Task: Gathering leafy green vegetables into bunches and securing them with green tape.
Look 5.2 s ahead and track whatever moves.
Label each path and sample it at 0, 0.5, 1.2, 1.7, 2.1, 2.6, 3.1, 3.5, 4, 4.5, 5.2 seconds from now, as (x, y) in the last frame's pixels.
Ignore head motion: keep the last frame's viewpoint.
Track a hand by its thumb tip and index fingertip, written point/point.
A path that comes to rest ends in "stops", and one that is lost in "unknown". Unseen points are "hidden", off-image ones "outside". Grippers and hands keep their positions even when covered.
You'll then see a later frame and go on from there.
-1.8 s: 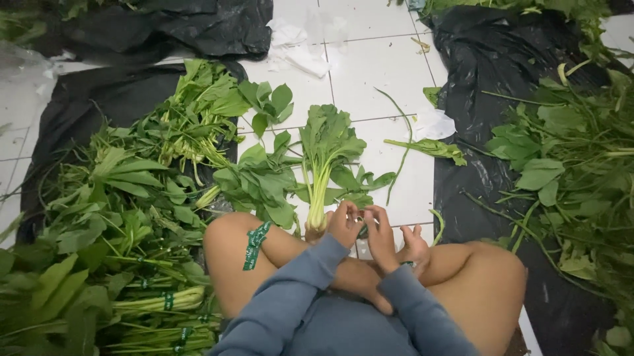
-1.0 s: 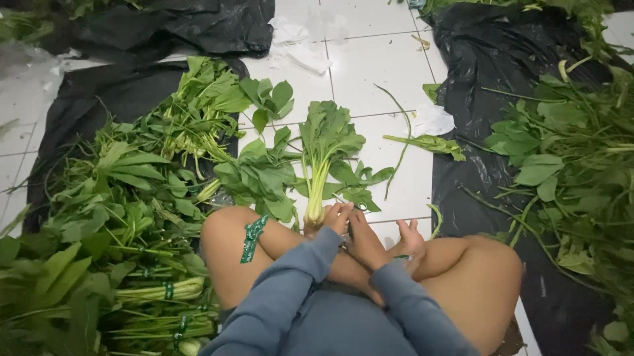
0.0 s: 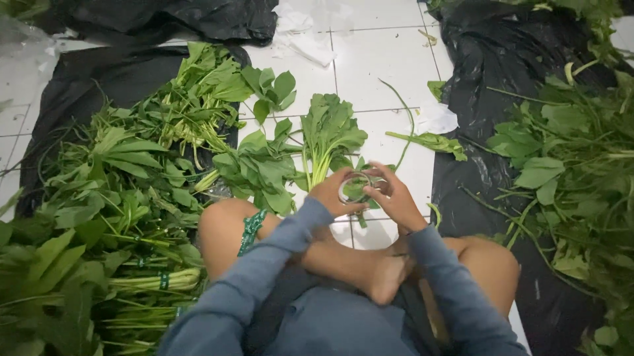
roll of green tape: (357, 189) (346, 181) (350, 189) (347, 187) (346, 181) (334, 175) (333, 176) (334, 177) (338, 177) (341, 182) (337, 176)
left hand: (365, 210)/(352, 172) (354, 200)/(344, 165) (356, 207)/(349, 167) (356, 206)/(347, 169) (356, 199)/(344, 164) (348, 190)/(327, 159) (349, 190)/(325, 160) (347, 189)/(326, 161) (349, 194)/(332, 162) (349, 195)/(336, 167) (345, 190)/(331, 160)
right hand: (362, 189)/(366, 170) (360, 186)/(363, 178) (364, 184)/(365, 186) (363, 181)/(364, 194) (355, 183)/(366, 172) (330, 175)/(349, 156) (340, 177)/(342, 155) (342, 178)/(338, 157) (348, 179)/(348, 161) (351, 184)/(353, 167) (339, 168)/(342, 162)

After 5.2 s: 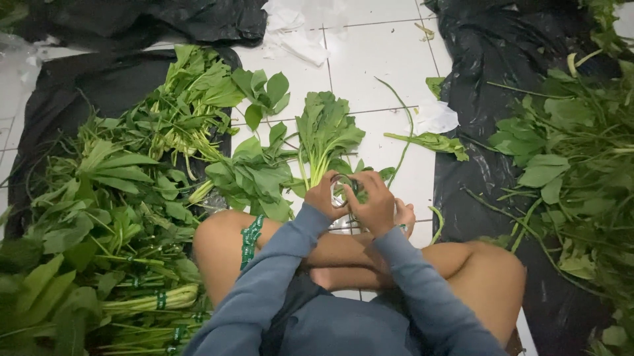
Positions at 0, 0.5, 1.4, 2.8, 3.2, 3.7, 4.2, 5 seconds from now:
left hand: (351, 203)/(336, 173) (358, 212)/(346, 178) (359, 212)/(348, 177) (362, 213)/(348, 180) (361, 211)/(349, 179) (361, 209)/(348, 177) (361, 205)/(345, 174) (360, 212)/(349, 177)
right hand: (346, 185)/(349, 178) (361, 193)/(364, 187) (365, 193)/(364, 189) (362, 194)/(366, 194) (362, 194)/(366, 195) (362, 193)/(366, 197) (361, 192)/(360, 188) (366, 192)/(366, 192)

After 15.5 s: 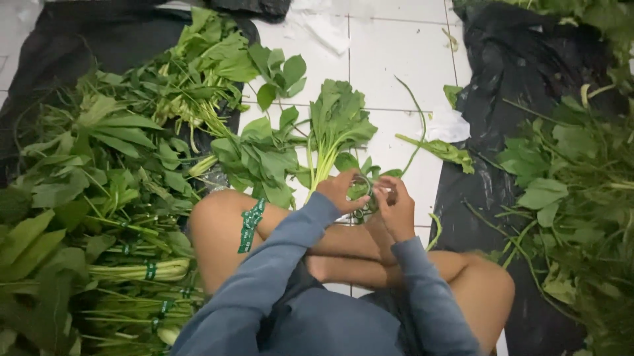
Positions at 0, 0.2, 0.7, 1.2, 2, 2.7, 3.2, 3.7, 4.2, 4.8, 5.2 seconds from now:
right hand: (375, 191)/(381, 179) (375, 191)/(381, 178) (376, 191)/(381, 181) (376, 190)/(380, 179) (376, 191)/(375, 185) (376, 192)/(375, 190) (375, 190)/(372, 191) (378, 187)/(372, 194) (376, 190)/(379, 190) (374, 190)/(374, 184) (374, 193)/(373, 189)

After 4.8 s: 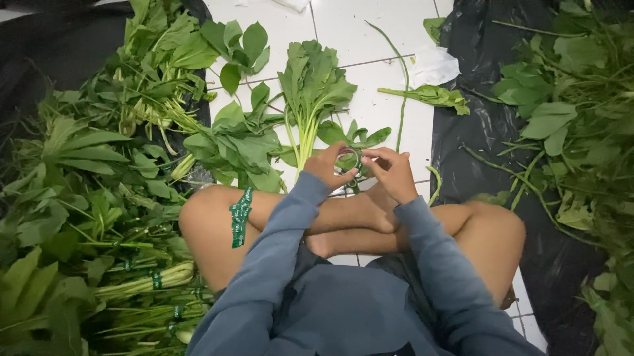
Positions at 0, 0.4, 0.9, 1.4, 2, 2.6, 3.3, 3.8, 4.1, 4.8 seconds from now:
roll of green tape: (347, 161) (347, 161) (357, 165) (357, 164) (360, 171) (358, 172) stops
left hand: (353, 175)/(346, 145) (357, 175)/(345, 146) (365, 170)/(351, 148) (364, 166)/(354, 157) (371, 174)/(368, 159) (367, 166)/(364, 167) (368, 170)/(365, 168) stops
right hand: (364, 159)/(362, 152) (365, 161)/(363, 158) (372, 159)/(371, 160) (376, 161)/(372, 162) (374, 160)/(372, 160) (391, 153)/(384, 152) (387, 178)/(389, 176) (391, 183)/(393, 185) (395, 183)/(408, 194) (394, 183)/(392, 185)

